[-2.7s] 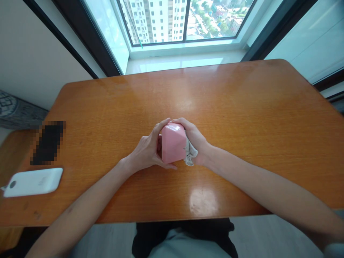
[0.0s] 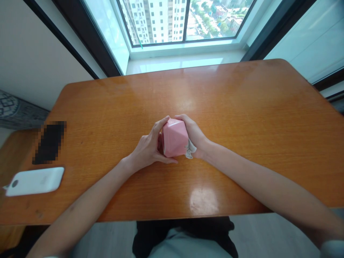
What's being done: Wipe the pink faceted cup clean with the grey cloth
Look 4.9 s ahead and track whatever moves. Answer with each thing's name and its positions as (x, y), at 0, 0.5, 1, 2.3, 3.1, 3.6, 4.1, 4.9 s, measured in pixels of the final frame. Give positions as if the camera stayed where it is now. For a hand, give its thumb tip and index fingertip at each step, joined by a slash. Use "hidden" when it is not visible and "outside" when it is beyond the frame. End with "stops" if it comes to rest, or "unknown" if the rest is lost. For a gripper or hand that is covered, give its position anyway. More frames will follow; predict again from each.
pink faceted cup: (175, 138) (175, 139) (174, 141) (168, 149) (176, 142) (174, 143) (174, 146) (168, 154)
grey cloth: (191, 149) (191, 150) hidden (184, 154) (194, 153) (191, 156) (185, 127) (186, 160)
left hand: (178, 165)/(167, 118) (178, 160)/(167, 120) (177, 160)/(168, 123) (173, 163)/(169, 129) (176, 161)/(165, 116) (171, 160)/(165, 123) (174, 162)/(165, 126) (174, 166)/(172, 136)

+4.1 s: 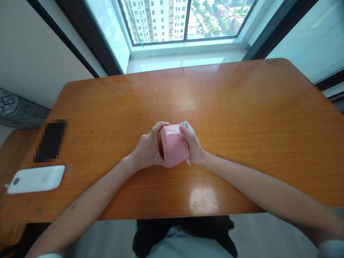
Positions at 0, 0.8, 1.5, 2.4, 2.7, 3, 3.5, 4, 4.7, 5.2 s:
pink faceted cup: (175, 145) (169, 153) (170, 152) (172, 154) (171, 158) (172, 159) (172, 160) (173, 159) (171, 158) (169, 156)
grey cloth: (185, 126) (186, 160) (186, 164) (190, 165) (190, 165) (191, 166) (192, 168) (192, 164) (189, 164) (188, 162)
left hand: (175, 161)/(166, 125) (174, 165)/(173, 135) (170, 182)/(181, 140) (165, 165)/(169, 137) (161, 169)/(166, 147) (160, 166)/(165, 154) (167, 161)/(172, 151) (174, 176)/(173, 136) (171, 178)/(173, 134) (171, 177)/(173, 133)
right hand: (178, 127)/(174, 139) (170, 177)/(181, 165) (165, 177)/(177, 163) (171, 175)/(175, 166) (171, 177)/(174, 168) unknown

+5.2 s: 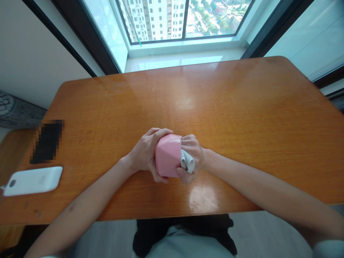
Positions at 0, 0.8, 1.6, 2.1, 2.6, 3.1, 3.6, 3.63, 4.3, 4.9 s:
pink faceted cup: (168, 156) (167, 144) (162, 133) (148, 125) (159, 128) (171, 134) (166, 137) (166, 137) (166, 138) (167, 142)
grey cloth: (187, 161) (185, 140) (207, 100) (168, 126) (180, 129) (191, 131) (185, 136) (185, 137) (186, 134) (186, 138)
left hand: (170, 177)/(172, 133) (172, 175)/(167, 126) (174, 153)/(157, 115) (152, 132)/(151, 111) (165, 155)/(150, 107) (171, 153)/(170, 127) (172, 160)/(167, 119) (172, 160)/(167, 119) (170, 156)/(167, 128) (172, 165)/(169, 121)
right hand: (176, 170)/(180, 165) (172, 145)/(186, 152) (228, 94)/(212, 100) (156, 144)/(156, 134) (160, 142)/(168, 137) (171, 137)/(179, 141) (165, 151)/(179, 149) (164, 153)/(179, 150) (168, 141)/(182, 146) (176, 142)/(183, 150)

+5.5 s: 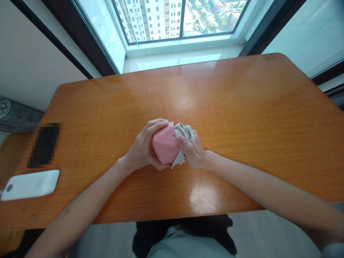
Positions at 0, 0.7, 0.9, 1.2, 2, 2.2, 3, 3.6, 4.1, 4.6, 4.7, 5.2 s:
left hand: (172, 167)/(167, 124) (172, 167)/(169, 132) (172, 171)/(168, 126) (169, 174)/(163, 124) (172, 172)/(166, 126) (172, 178)/(163, 128) (170, 174)/(165, 126) (172, 176)/(168, 129) (174, 166)/(170, 136) (170, 177)/(165, 127) (172, 180)/(164, 132) (172, 175)/(168, 130)
right hand: (174, 138)/(179, 149) (172, 140)/(180, 150) (173, 141)/(177, 150) (170, 142)/(178, 151) (172, 141)/(176, 150) (170, 141)/(177, 151) (171, 141)/(178, 151) (171, 147)/(178, 154) (170, 139)/(177, 149) (167, 149)/(179, 155) (168, 147)/(178, 154) (171, 149)/(179, 156)

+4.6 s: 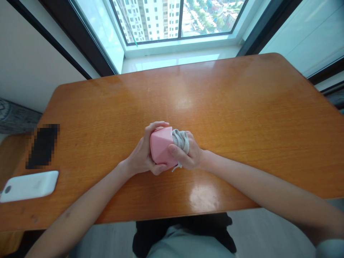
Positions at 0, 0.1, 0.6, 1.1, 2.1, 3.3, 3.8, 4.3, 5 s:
grey cloth: (181, 141) (181, 140) (182, 141) (180, 141) (180, 137) (180, 134) (181, 135) (181, 134) (179, 138)
left hand: (169, 176)/(164, 126) (171, 179)/(163, 131) (171, 174)/(167, 130) (171, 169)/(168, 140) (170, 175)/(162, 131) (169, 165)/(170, 145) (172, 167)/(170, 136) (171, 173)/(168, 130) (167, 177)/(160, 133)
right hand: (166, 148)/(177, 154) (167, 146)/(177, 153) (169, 149)/(178, 155) (167, 147)/(177, 154) (168, 143)/(176, 151) (169, 136)/(175, 147) (170, 139)/(172, 148) (172, 140)/(176, 149) (168, 146)/(177, 153)

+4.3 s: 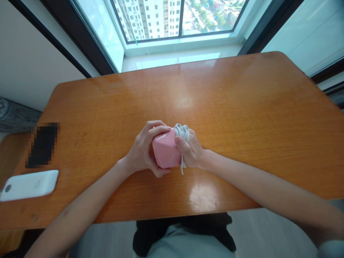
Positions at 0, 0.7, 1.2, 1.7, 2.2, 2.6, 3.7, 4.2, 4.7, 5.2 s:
grey cloth: (182, 134) (180, 137) (181, 136) (182, 137) (181, 139) (180, 138) (180, 142) (180, 138) (180, 144) (179, 142)
left hand: (171, 173)/(168, 130) (168, 176)/(161, 132) (172, 165)/(167, 138) (171, 175)/(167, 134) (169, 178)/(162, 128) (171, 175)/(171, 153) (165, 187)/(160, 135) (172, 173)/(169, 141) (163, 174)/(167, 128) (167, 179)/(170, 150)
right hand: (173, 140)/(176, 149) (169, 145)/(177, 153) (169, 142)/(178, 151) (171, 148)/(180, 154) (168, 147)/(179, 154) (168, 145)/(177, 153) (166, 149)/(176, 155) (168, 145)/(175, 152) (165, 154)/(173, 155) (167, 148)/(177, 155)

